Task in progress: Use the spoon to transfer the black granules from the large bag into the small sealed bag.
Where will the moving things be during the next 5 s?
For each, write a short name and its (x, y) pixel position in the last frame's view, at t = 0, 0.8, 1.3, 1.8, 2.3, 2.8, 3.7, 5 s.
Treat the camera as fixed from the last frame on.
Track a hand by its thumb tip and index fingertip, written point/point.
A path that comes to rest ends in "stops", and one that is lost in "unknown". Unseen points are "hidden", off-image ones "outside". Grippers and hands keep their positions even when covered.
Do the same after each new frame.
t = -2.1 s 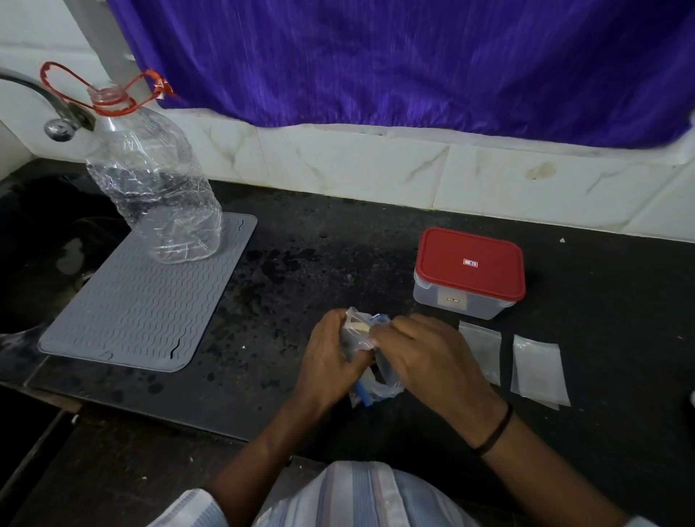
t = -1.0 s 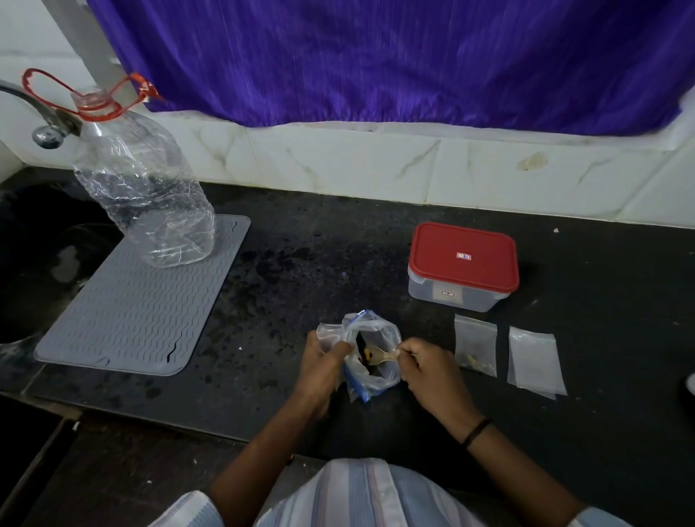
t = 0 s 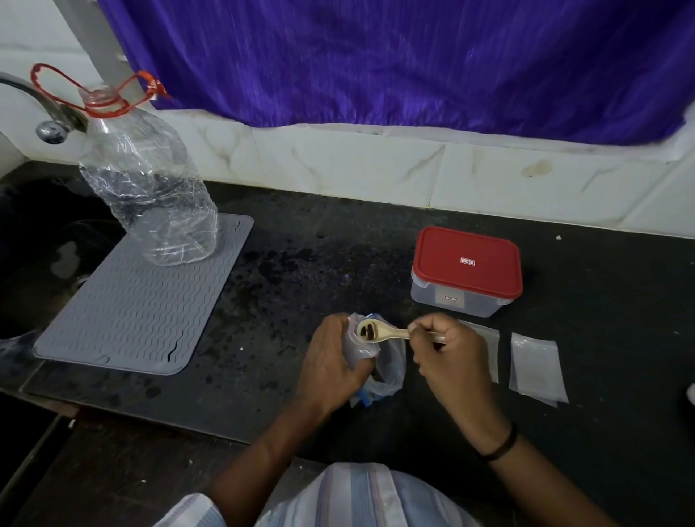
wooden spoon: (397, 334) (406, 341) hidden hidden hidden (401, 363) stops
small clear zip bag: (359, 339) (337, 332) (373, 334) (414, 337) (450, 342) (490, 348) (482, 355) (482, 355)
small clear zip bag: (538, 368) (538, 368) (538, 368) (538, 368) (538, 368) (538, 368) (520, 364) (484, 311)
left hand: (372, 352)/(362, 323) (358, 339)/(339, 319) (395, 342)/(362, 317) (403, 311)/(405, 317) (438, 316)/(439, 330) (477, 315)/(465, 326) (528, 340)/(522, 340) (502, 320)/(503, 321)
right hand: (414, 326)/(407, 331) (420, 337)/(418, 340) (387, 348)/(390, 329) (428, 310)/(428, 303) (460, 316)/(457, 313) (508, 325)/(504, 332) (550, 349)/(560, 352) (507, 321)/(505, 321)

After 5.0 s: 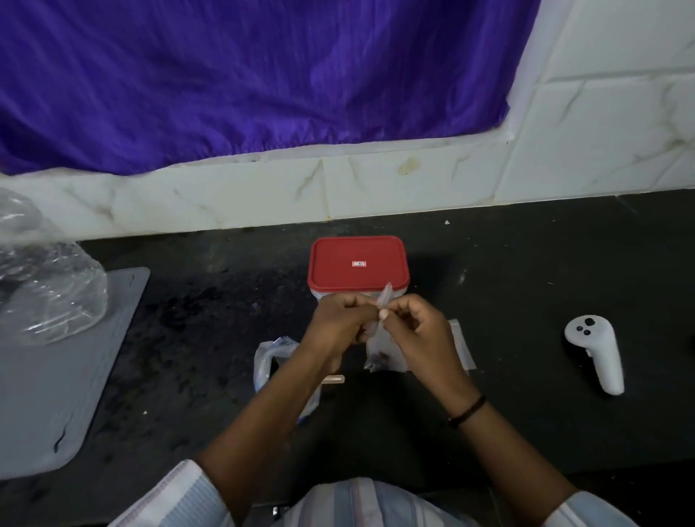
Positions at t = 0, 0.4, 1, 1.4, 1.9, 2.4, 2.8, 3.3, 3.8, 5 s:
wooden spoon: (325, 379) (325, 379) (325, 379) (325, 379) (325, 379) (325, 379) (325, 379) (305, 380) stops
large plastic bag with blue strip: (277, 372) (277, 372) (277, 372) (277, 372) (277, 372) (277, 372) (277, 372) (277, 372) (267, 389) (266, 386)
small clear zip bag: (381, 306) (328, 312) (295, 325) (296, 332) (300, 338) (287, 345) (288, 345) (265, 356) (257, 359) (251, 361)
left hand: (381, 313)/(382, 314) (322, 316)/(327, 320) (280, 320)/(272, 335) (268, 337)/(271, 340) (270, 333)/(267, 337) (293, 368)/(280, 314) (290, 358)/(278, 325) (268, 360)/(246, 355) (262, 371)/(249, 362) (264, 371)/(245, 359)
right hand: (383, 314)/(381, 313) (320, 323)/(326, 320) (295, 327)/(295, 346) (284, 328)/(281, 328) (283, 343)/(275, 349) (269, 344)/(274, 358) (270, 343)/(271, 360) (299, 381)/(322, 358) (303, 375)/(309, 377) (311, 376)/(307, 388)

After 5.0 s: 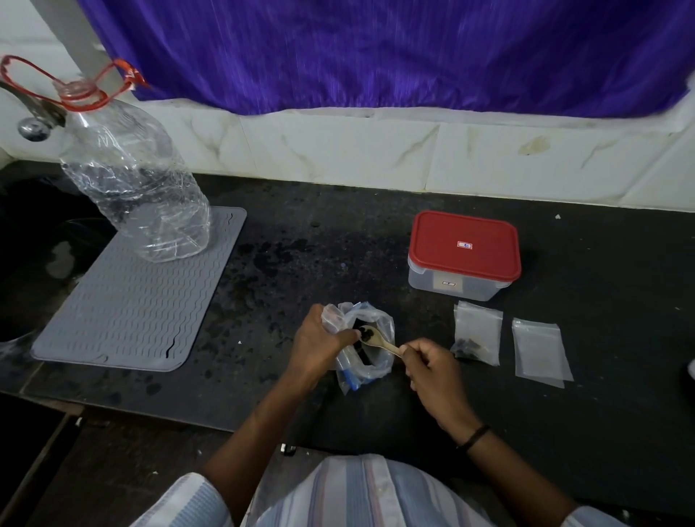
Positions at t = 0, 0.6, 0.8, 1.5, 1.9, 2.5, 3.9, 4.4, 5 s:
wooden spoon: (391, 347) (401, 321) (387, 332) (383, 344) (376, 350) (400, 335) (370, 336) (369, 331) (380, 335)
large plastic bag with blue strip: (365, 348) (369, 358) (369, 358) (363, 349) (360, 349) (360, 350) (350, 349) stops
small clear zip bag: (333, 318) (350, 318) (360, 320) (330, 318) (325, 316) (322, 315) (320, 321) (321, 313) (314, 316)
left hand: (357, 332)/(340, 317) (366, 324)/(352, 312) (371, 325)/(363, 319) (354, 323)/(332, 314) (347, 328)/(338, 315) (349, 321)/(328, 316) (339, 340)/(331, 333) (339, 323)/(333, 315) (330, 321)/(324, 314)
right hand: (404, 348)/(398, 359) (425, 323)/(417, 333) (394, 331)/(392, 340) (393, 346)/(398, 357) (382, 352)/(382, 362) (422, 339)/(414, 346) (378, 338)/(385, 351) (374, 334)/(378, 347) (393, 333)/(381, 339)

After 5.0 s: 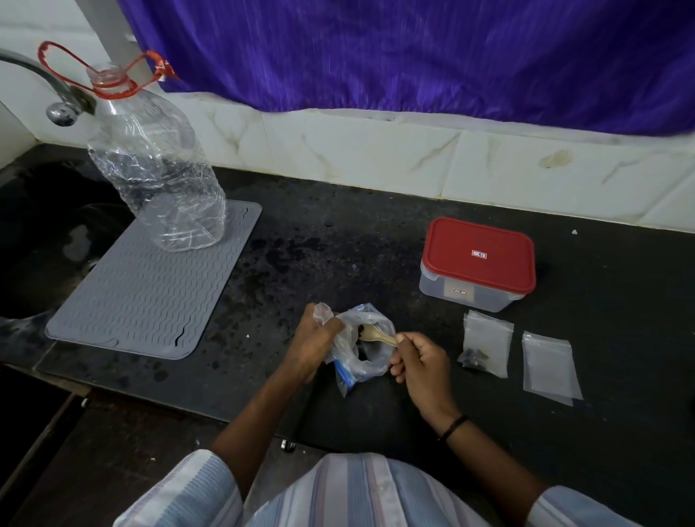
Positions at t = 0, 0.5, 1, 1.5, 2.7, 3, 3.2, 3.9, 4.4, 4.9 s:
wooden spoon: (388, 339) (401, 345) (396, 315) (357, 322) hidden hidden hidden (398, 351) stops
large plastic bag with blue strip: (361, 350) (365, 349) (375, 350) stops
small clear zip bag: (324, 315) (324, 315) (334, 310) (346, 317) (406, 315) (431, 328) (447, 339) (514, 350) (500, 345) (500, 345)
left hand: (339, 321)/(334, 313) (345, 323)/(332, 313) (359, 316)/(337, 302) (365, 319)/(350, 313) (421, 332)/(390, 296) (438, 349)/(416, 311) (435, 326)/(433, 325) (482, 310)/(479, 327) (483, 310)/(474, 307) (552, 361)/(547, 364)
right hand: (402, 338)/(390, 343) (422, 347)/(411, 350) (427, 314)/(414, 321) (371, 339)/(364, 330) (419, 302)/(413, 300) (455, 311)/(437, 320) (467, 310)/(451, 318) (523, 325)/(519, 338) (556, 334)/(561, 337) (577, 363)/(575, 371)

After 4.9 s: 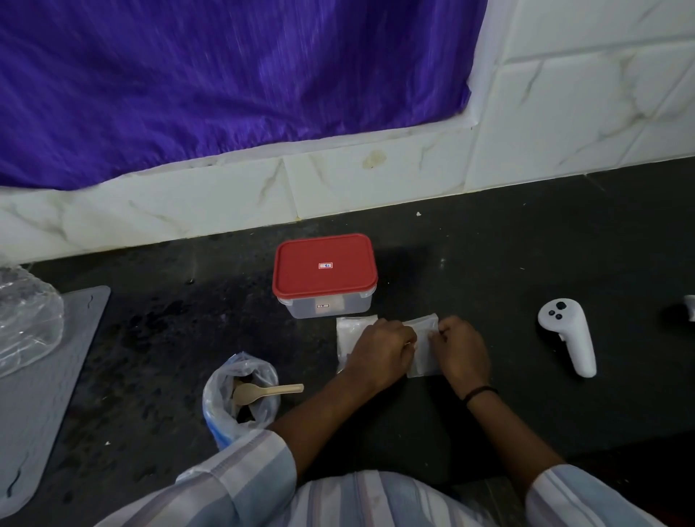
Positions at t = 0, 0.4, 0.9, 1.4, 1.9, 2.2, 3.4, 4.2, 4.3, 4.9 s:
wooden spoon: (267, 391) (267, 391) (267, 391) (267, 391) (267, 391) (267, 391) (267, 391) (255, 385) stops
small clear zip bag: (422, 344) (417, 325) (338, 330) (301, 336) (259, 349) (251, 347) (187, 370) (210, 371) (212, 372) (205, 371)
left hand: (412, 340)/(411, 343) (404, 320)/(402, 312) (335, 327)/(341, 331) (289, 336)/(297, 333) (243, 346)/(246, 358) (237, 346)/(227, 366) (208, 366)/(186, 362) (224, 376)/(200, 370) (227, 385)/(206, 373) (216, 376)/(200, 372)
right hand: (438, 331)/(437, 340) (425, 316)/(429, 310) (344, 330)/(345, 322) (297, 328)/(291, 332) (272, 343)/(269, 343) (255, 348)/(262, 356) (252, 369)/(273, 344) (262, 392)/(267, 394) (258, 392)/(264, 394) (266, 384)/(260, 392)

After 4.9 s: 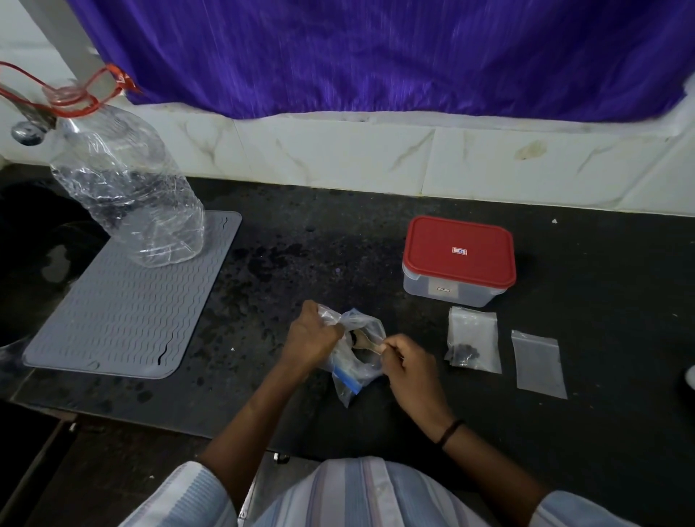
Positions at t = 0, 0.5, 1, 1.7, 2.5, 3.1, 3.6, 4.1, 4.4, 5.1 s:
wooden spoon: (375, 347) (400, 349) (381, 324) (383, 346) (377, 362) (393, 352) (376, 328) (360, 335) (384, 355) (378, 358)
small clear zip bag: (329, 317) (328, 313) (346, 322) (321, 324) (326, 337) (325, 334) (339, 334) (331, 336) (321, 334) (317, 328)
left hand: (338, 325)/(324, 316) (352, 316)/(326, 301) (359, 326)/(346, 302) (340, 329)/(318, 320) (341, 355)/(330, 337) (352, 342)/(327, 329) (354, 338)/(339, 323) (344, 342)/(331, 329) (343, 334)/(320, 329) (336, 342)/(330, 330)
right hand: (383, 348)/(377, 353) (422, 351)/(413, 354) (408, 318)/(399, 325) (399, 337)/(399, 341) (389, 355)/(387, 364) (417, 350)/(408, 353) (401, 319)/(393, 324) (381, 333)/(376, 330) (393, 345)/(397, 352) (386, 352)/(384, 362)

